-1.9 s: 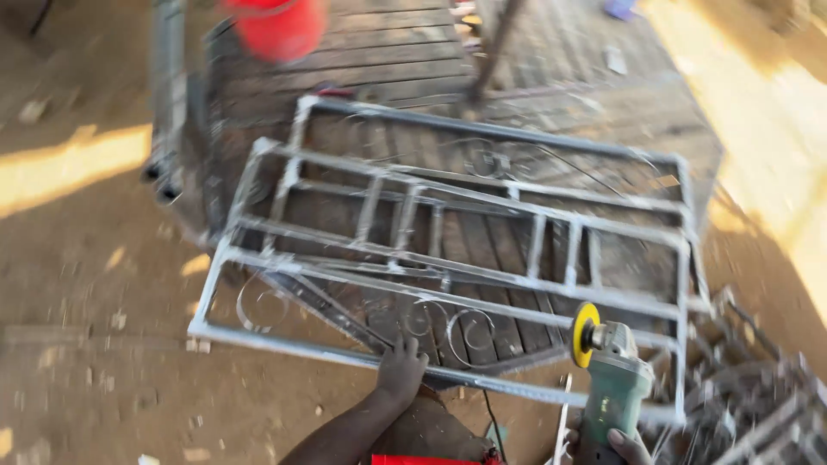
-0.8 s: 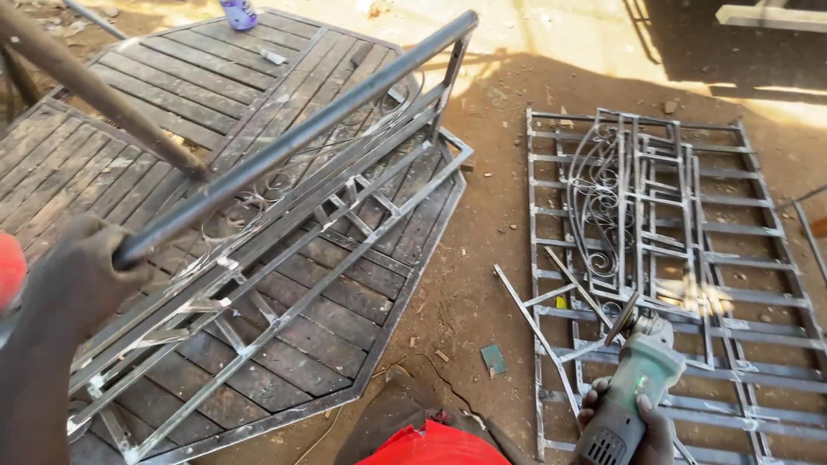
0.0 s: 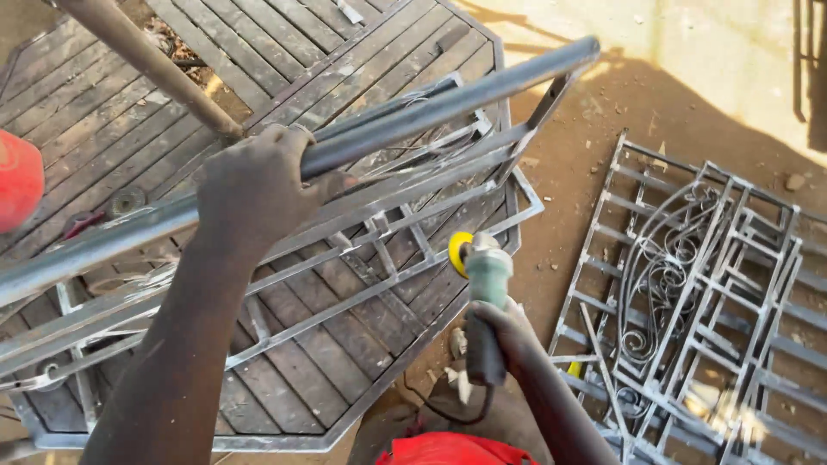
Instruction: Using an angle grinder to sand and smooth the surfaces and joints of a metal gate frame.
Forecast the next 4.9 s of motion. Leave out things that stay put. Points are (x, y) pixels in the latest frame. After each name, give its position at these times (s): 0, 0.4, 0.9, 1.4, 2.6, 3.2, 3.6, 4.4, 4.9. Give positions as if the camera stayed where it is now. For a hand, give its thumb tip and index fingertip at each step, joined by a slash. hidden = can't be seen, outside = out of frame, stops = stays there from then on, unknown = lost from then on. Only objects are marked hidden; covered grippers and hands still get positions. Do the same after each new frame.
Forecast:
green angle grinder with yellow disc: (487, 284) (489, 223) (488, 210) (486, 210) (484, 216) (491, 219) (472, 231) (431, 243) (481, 229)
metal gate frame with scrollwork and round top rail: (291, 226) (357, 198) (309, 218) (280, 217) (340, 192) (347, 197) (336, 212) (278, 234) (284, 219)
left hand: (354, 184)/(304, 155) (401, 176)/(344, 172) (391, 145)/(330, 156) (389, 136)/(328, 150) (394, 136)/(334, 147) (396, 130)/(336, 145) (400, 142)/(338, 158) (401, 133)/(336, 147) (392, 116)/(325, 136)
right hand: (472, 307)/(476, 302) (474, 248)/(482, 241) (471, 220)/(479, 227) (466, 221)/(478, 232) (464, 231)/(475, 234) (473, 232)/(478, 239) (459, 248)/(469, 253) (423, 275)/(438, 262) (466, 249)/(474, 252)

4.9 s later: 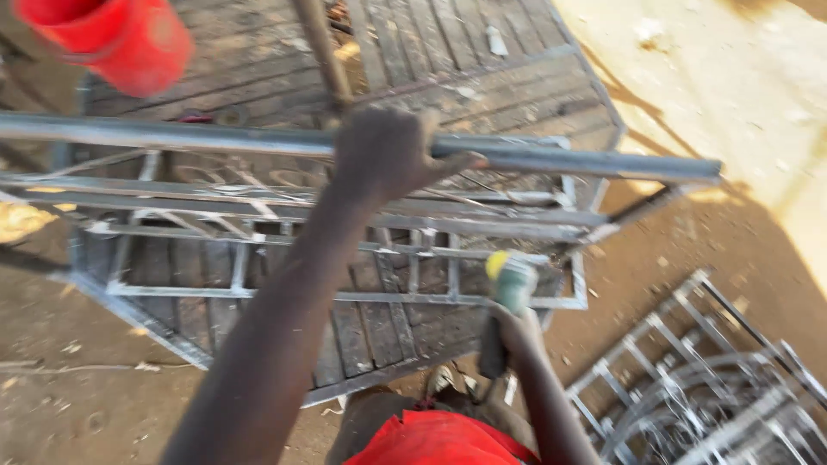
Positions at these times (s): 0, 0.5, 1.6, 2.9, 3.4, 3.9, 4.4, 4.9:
green angle grinder with yellow disc: (510, 294) (527, 295) (499, 328) (542, 345) (479, 284) (460, 275) (418, 280) (432, 272)
metal gate frame with scrollwork and round top rail: (342, 204) (387, 205) (347, 207) (458, 221) (470, 210) (451, 205) (421, 199) (397, 203)
left hand: (480, 164)/(414, 150) (480, 159)/(412, 147) (469, 187)/(427, 151) (622, 211)/(585, 157) (368, 195)/(333, 164) (367, 178)/(325, 159) (378, 162)/(335, 139) (399, 159)/(330, 146)
right hand: (487, 305)/(493, 311) (504, 302)/(517, 307) (482, 339)/(480, 342) (528, 361)/(523, 362) (463, 303)/(469, 301) (441, 291)/(447, 290) (402, 298)/(418, 297) (413, 290)/(439, 286)

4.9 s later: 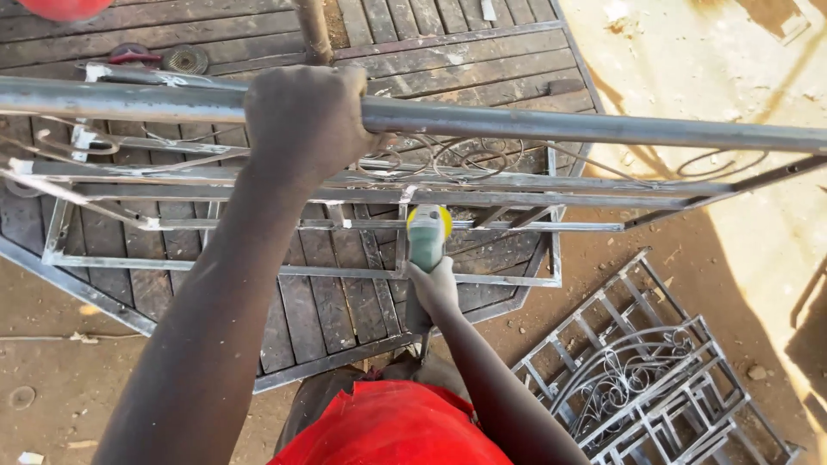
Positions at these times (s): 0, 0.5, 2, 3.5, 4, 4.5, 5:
green angle grinder with yellow disc: (425, 249) (365, 250) (368, 250) (363, 289) (313, 279) (297, 266) (292, 273)
metal gate frame with scrollwork and round top rail: (413, 181) (379, 189) (392, 187) (341, 184) (248, 171) (232, 170) (233, 175)
left hand: (419, 134)/(343, 112) (384, 134)/(344, 125) (357, 125)/(348, 108) (313, 109)/(271, 119) (191, 70)/(155, 86) (189, 78)/(137, 53) (195, 82)/(141, 81)
right hand: (407, 268)/(430, 263) (348, 272)/(371, 266) (354, 277)/(373, 264) (358, 314)/(354, 304) (296, 298)/(309, 294) (280, 284)/(293, 286) (275, 287)/(289, 291)

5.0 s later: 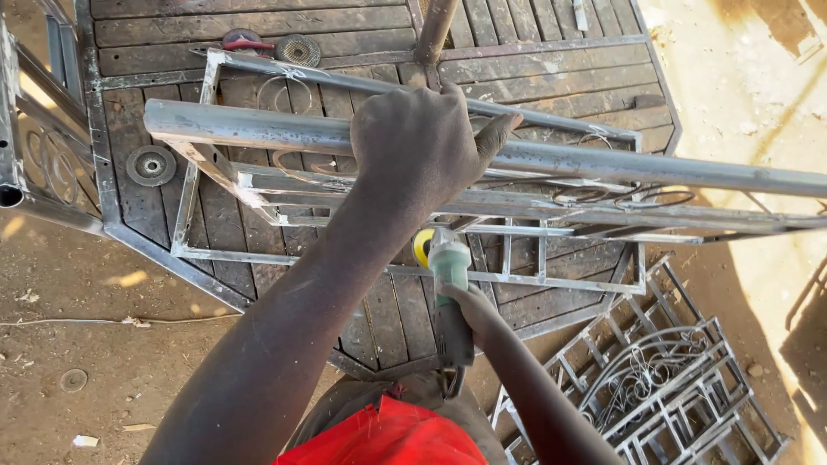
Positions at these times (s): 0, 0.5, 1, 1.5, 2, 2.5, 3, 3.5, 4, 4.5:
green angle grinder with yellow disc: (450, 278) (397, 268) (379, 268) (358, 259) (315, 254) (308, 254) (307, 249) (310, 250) (308, 246) (306, 239)
metal gate frame with scrollwork and round top rail: (530, 203) (520, 207) (530, 201) (469, 206) (438, 210) (453, 208) (453, 197) (459, 190) (459, 186) (450, 179)
left hand: (521, 117)/(430, 105) (515, 123)/(428, 142) (515, 120)/(429, 129) (356, 54)/(280, 114) (380, 76)/(298, 119) (375, 48)/(299, 54) (375, 30)/(301, 35) (374, 20)/(313, 50) (373, 12)/(310, 23) (356, 16)/(295, 25)
right hand: (439, 291)/(442, 295) (379, 282)/(391, 277) (360, 277)/(365, 277) (334, 277)/(351, 275) (292, 272)/(324, 264) (280, 271)/(310, 260) (280, 265)/(308, 257) (287, 270)/(310, 260) (286, 264)/(306, 254) (289, 260)/(311, 245)

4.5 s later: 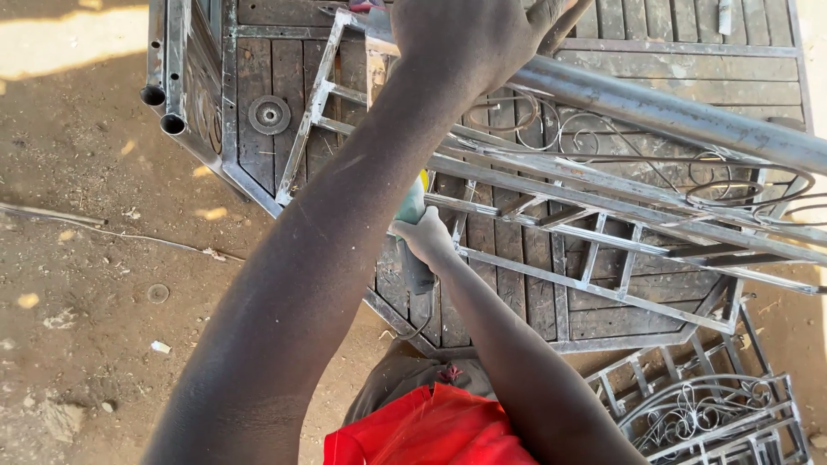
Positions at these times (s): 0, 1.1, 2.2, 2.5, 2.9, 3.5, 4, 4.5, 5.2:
green angle grinder with yellow disc: (412, 214) (471, 250) (539, 314) (588, 335) (652, 295) (625, 260) (615, 266) (693, 339) (657, 414)
metal gate frame with scrollwork and round top rail: (607, 185) (615, 181) (653, 193) (656, 199) (647, 189) (667, 188) (671, 186) (682, 203) (644, 223)
left hand: (562, 3)/(484, 5) (531, 15)/(474, 11) outside/(462, 23) outside/(463, 33) (564, 10)/(464, 45) (579, 11)/(485, 50) (578, 14)/(483, 42) (564, 11)/(481, 40) (722, 223)/(697, 197)
right hand: (395, 232)/(413, 220) (446, 255)/(466, 260) (530, 319)/(515, 325) (574, 340)/(569, 339) (638, 314)/(639, 299) (616, 271)/(609, 268) (602, 276)/(600, 275) (688, 335)/(656, 337) (668, 422)/(635, 397)

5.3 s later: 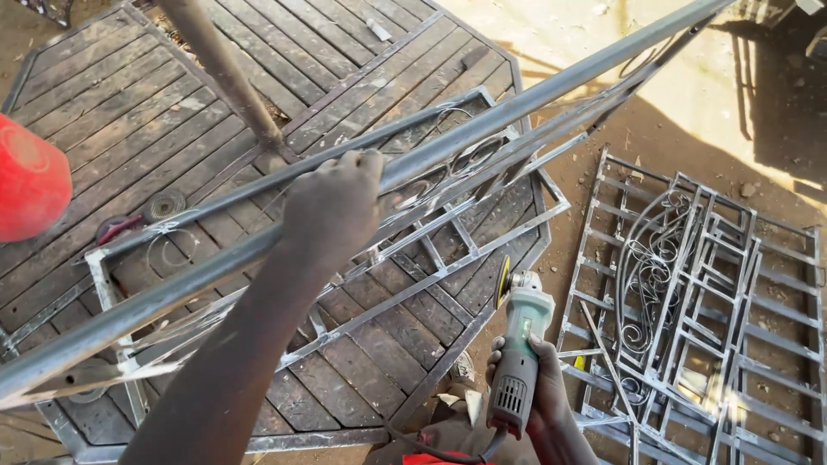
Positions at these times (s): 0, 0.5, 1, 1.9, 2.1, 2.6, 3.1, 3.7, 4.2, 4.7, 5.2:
green angle grinder with yellow disc: (522, 338) (585, 339) (631, 333) (612, 311) (596, 323) (576, 313) (472, 264) (472, 289) (517, 271) (452, 292) (435, 308)
metal gate frame with scrollwork and round top rail: (381, 226) (423, 218) (465, 207) (400, 245) (376, 233) (384, 264) stops
left hand: (395, 198)/(366, 191) (493, 175)/(473, 143) (510, 193)/(496, 183) (394, 178)/(373, 162) (364, 159)/(346, 152) (350, 187)/(346, 180) (424, 322)/(430, 325) (521, 348)/(490, 335) (571, 321)/(532, 319) (480, 316)/(483, 327) (456, 332)/(460, 347)
right hand: (531, 340)/(503, 339) (591, 338)/(562, 339) (636, 332)/(608, 334) (617, 310)/(590, 317) (599, 326)/(573, 331) (576, 315)/(554, 324) (472, 267)/(461, 273) (475, 306)/(471, 309) (504, 294)/(515, 286) (449, 321)/(465, 299) (427, 336)/(445, 322)

